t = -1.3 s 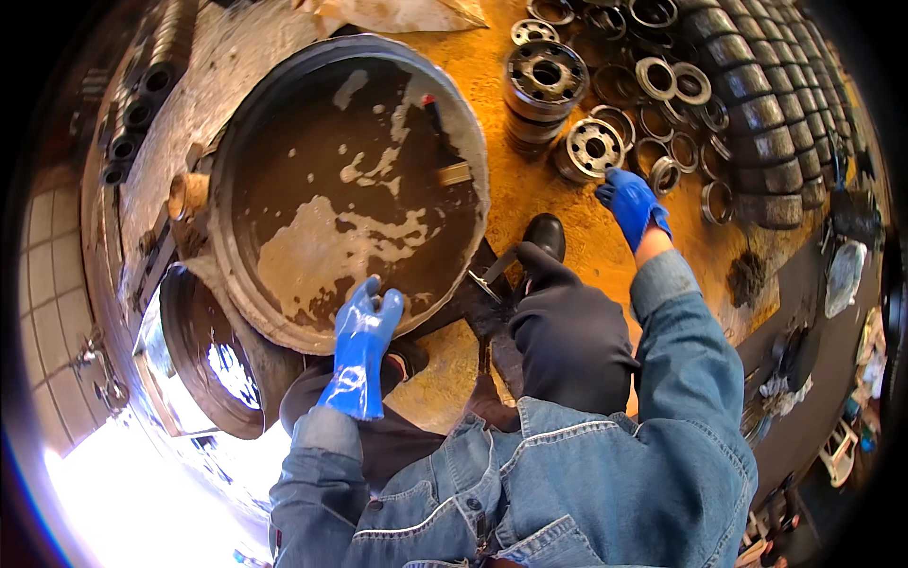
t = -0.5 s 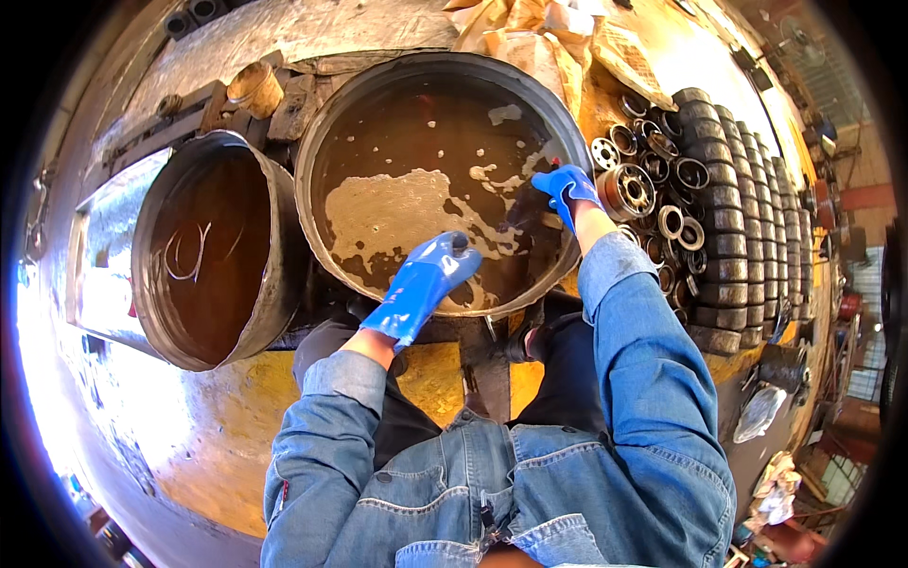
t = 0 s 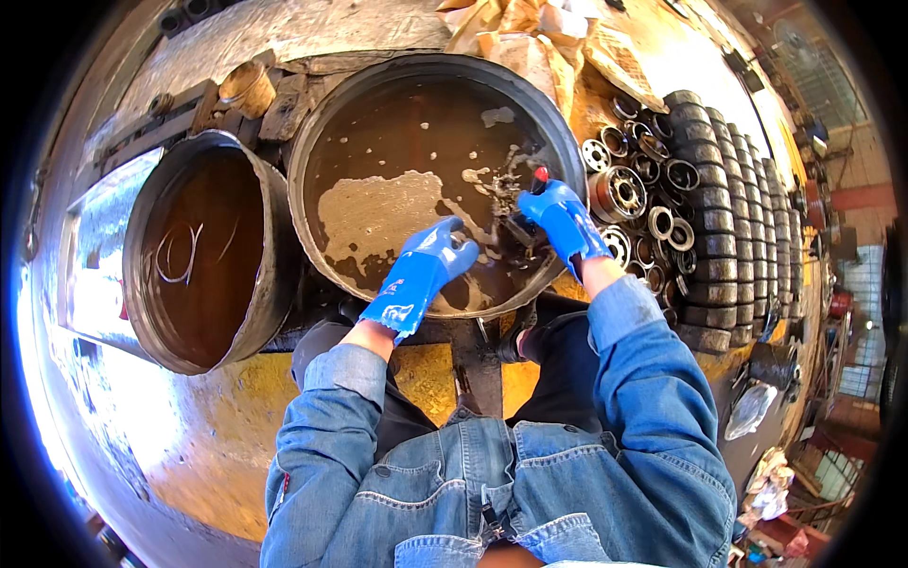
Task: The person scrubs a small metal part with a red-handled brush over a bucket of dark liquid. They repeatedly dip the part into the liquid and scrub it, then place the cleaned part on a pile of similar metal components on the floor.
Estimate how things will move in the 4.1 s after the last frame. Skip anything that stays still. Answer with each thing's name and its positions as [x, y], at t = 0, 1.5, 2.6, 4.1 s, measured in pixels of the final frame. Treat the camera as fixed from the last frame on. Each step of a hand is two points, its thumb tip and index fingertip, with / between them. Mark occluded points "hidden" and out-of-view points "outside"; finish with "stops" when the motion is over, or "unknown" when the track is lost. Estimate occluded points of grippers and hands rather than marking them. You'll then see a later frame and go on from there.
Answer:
red-handled brush: [528, 210] [481, 268] [471, 280] [589, 185]
left hand: [477, 247]/[460, 219] [502, 161]/[502, 140] [492, 176]/[491, 168] [463, 223]/[465, 221]
right hand: [528, 197]/[535, 202] [492, 290]/[485, 274] [486, 292]/[480, 284] [584, 175]/[578, 184]

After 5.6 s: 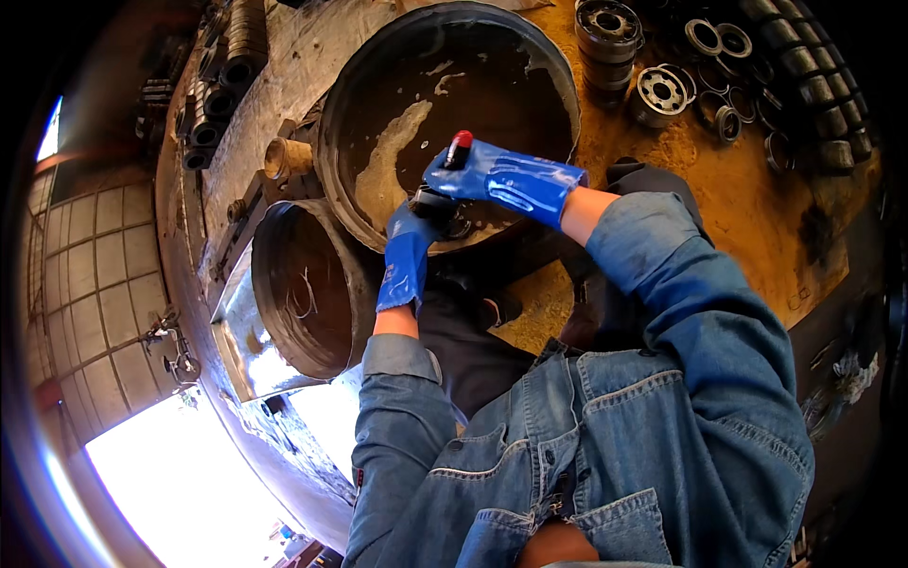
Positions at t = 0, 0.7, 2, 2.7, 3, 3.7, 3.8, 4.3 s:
red-handled brush: [448, 170] [469, 148] [471, 219] [477, 187] [471, 211] [478, 215] [462, 209] [505, 171]
left hand: [451, 214]/[430, 204] [443, 209]/[437, 200] [415, 197]/[427, 202] [423, 197]/[425, 203] [423, 195]/[428, 202] [424, 190]/[431, 199] [426, 192]/[433, 202] [422, 203]/[422, 196]
right hand: [433, 182]/[440, 181] [455, 150]/[466, 163] [471, 222]/[453, 213] [460, 191]/[465, 197] [469, 214]/[468, 204] [468, 214]/[458, 202] [460, 216]/[463, 202] [493, 174]/[512, 178]

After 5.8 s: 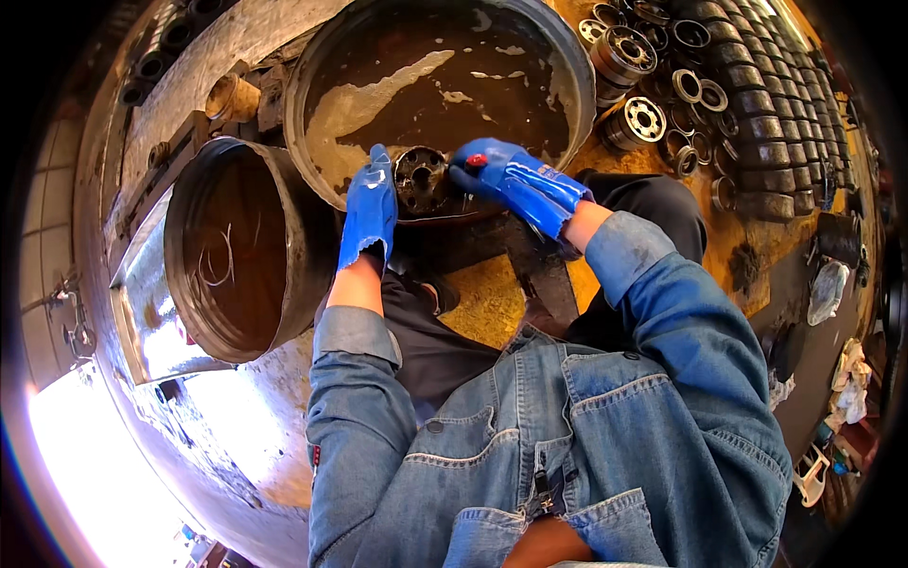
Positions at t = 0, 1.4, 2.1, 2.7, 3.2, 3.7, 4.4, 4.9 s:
red-handled brush: [465, 170] [491, 124] [494, 111] [484, 129] [481, 138] [466, 131] [488, 119] [481, 129]
left hand: [377, 164]/[378, 156] [421, 206]/[412, 153] [416, 204]/[402, 158] [411, 206]/[406, 157] [430, 185]/[420, 153] [421, 198]/[400, 161] [421, 202]/[405, 154] [436, 182]/[425, 153]
right hand: [451, 168]/[457, 167] [483, 128]/[491, 140] [481, 115]/[483, 127] [476, 124]/[481, 139] [479, 130]/[484, 133] [467, 131]/[467, 152] [490, 112]/[491, 135] [484, 131]/[486, 135]

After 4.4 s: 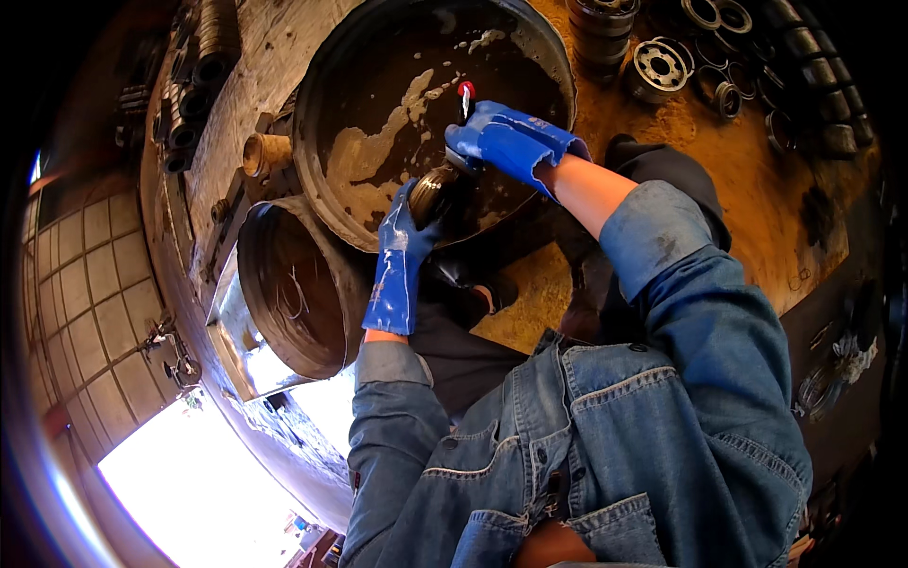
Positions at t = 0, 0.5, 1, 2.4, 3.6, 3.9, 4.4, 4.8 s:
red-handled brush: [464, 135] [478, 134] [465, 133] [462, 125] [456, 173] [461, 191] [487, 144] [497, 139]
round metal part with holes: [437, 196] [451, 200] [446, 195] [431, 184] [432, 192] [432, 187] [456, 177] [454, 186]
left hand: [441, 220]/[416, 178] [448, 199]/[435, 171] [450, 216]/[429, 172] [434, 191]/[423, 170] [400, 180]/[412, 175] [417, 169]/[421, 169] [456, 164]/[446, 165] [446, 169]/[443, 173]
right hand: [460, 130]/[476, 147] [480, 136]/[488, 137] [460, 140]/[470, 144] [443, 136]/[458, 138] [446, 172]/[456, 191] [463, 184]/[451, 175] [471, 163]/[489, 172] [487, 151]/[509, 159]

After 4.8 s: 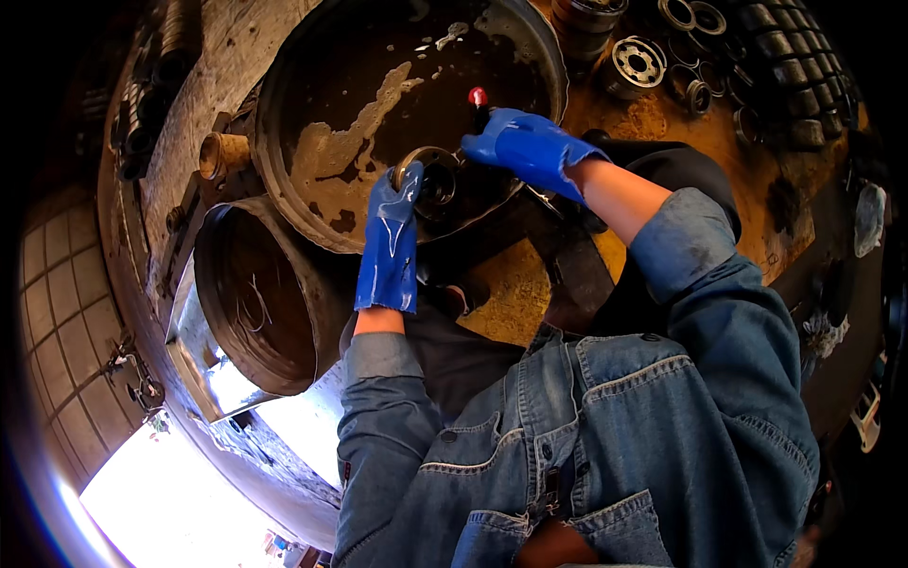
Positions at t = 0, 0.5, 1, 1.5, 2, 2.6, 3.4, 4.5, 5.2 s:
red-handled brush: [478, 131] [433, 161] [498, 158] [458, 187] [487, 117] [453, 151] [480, 188] [454, 151] [478, 103]
left hand: [421, 163]/[415, 168] [413, 165]/[412, 164] [415, 159]/[414, 155] [420, 156]/[425, 158] [416, 157]/[420, 159] [409, 163]/[413, 166] [419, 161]/[423, 162] [417, 166]/[418, 168] [449, 178]/[428, 170]
right hand: [469, 142]/[488, 152] [432, 183]/[444, 174] [506, 171]/[498, 162] [458, 194]/[446, 172] [471, 131]/[488, 141] [441, 172]/[448, 173] [462, 191]/[450, 172] [437, 170]/[458, 168] [459, 113]/[473, 107]

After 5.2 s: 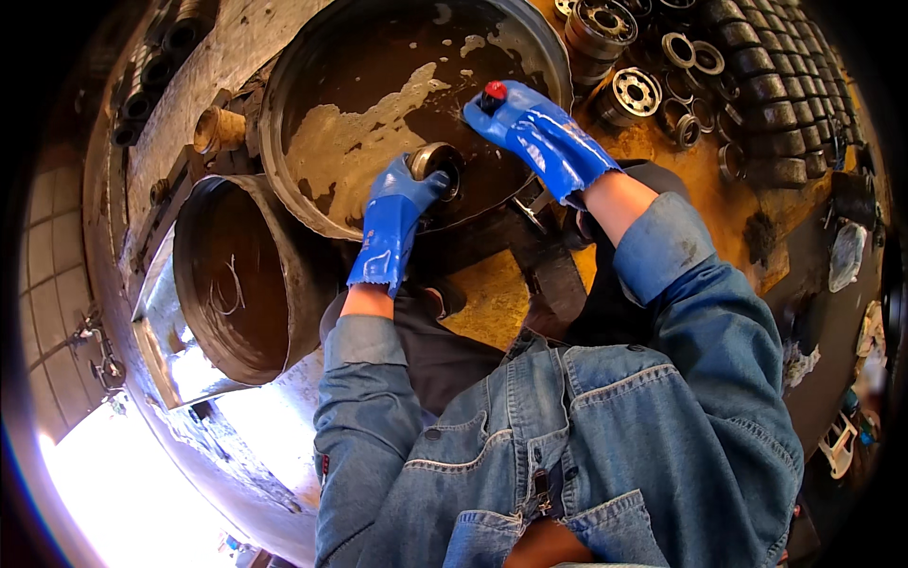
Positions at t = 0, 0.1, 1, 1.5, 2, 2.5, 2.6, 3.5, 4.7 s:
red-handled brush: [485, 109] [480, 99] [456, 144] [456, 118] [465, 96] [463, 183] [462, 196] [466, 200] [410, 219]
round metal part with holes: [436, 172] [446, 172] [425, 179] [410, 185] [409, 165] [378, 156] [374, 157] [395, 135] [455, 55]
left hand: [446, 177]/[426, 169] [456, 184]/[431, 159] [448, 185]/[411, 174] [425, 192]/[416, 177] [403, 183]/[394, 170] [373, 171]/[375, 146] [373, 169]/[374, 144] [387, 143]/[396, 128] [412, 182]/[405, 186]
right hand: [466, 115]/[479, 112] [461, 106]/[475, 106] [451, 159]/[460, 156] [450, 124]/[449, 137] [455, 93]/[458, 116] [463, 190]/[466, 174] [464, 205]/[463, 182] [416, 140]/[417, 154] [493, 122]/[465, 79]

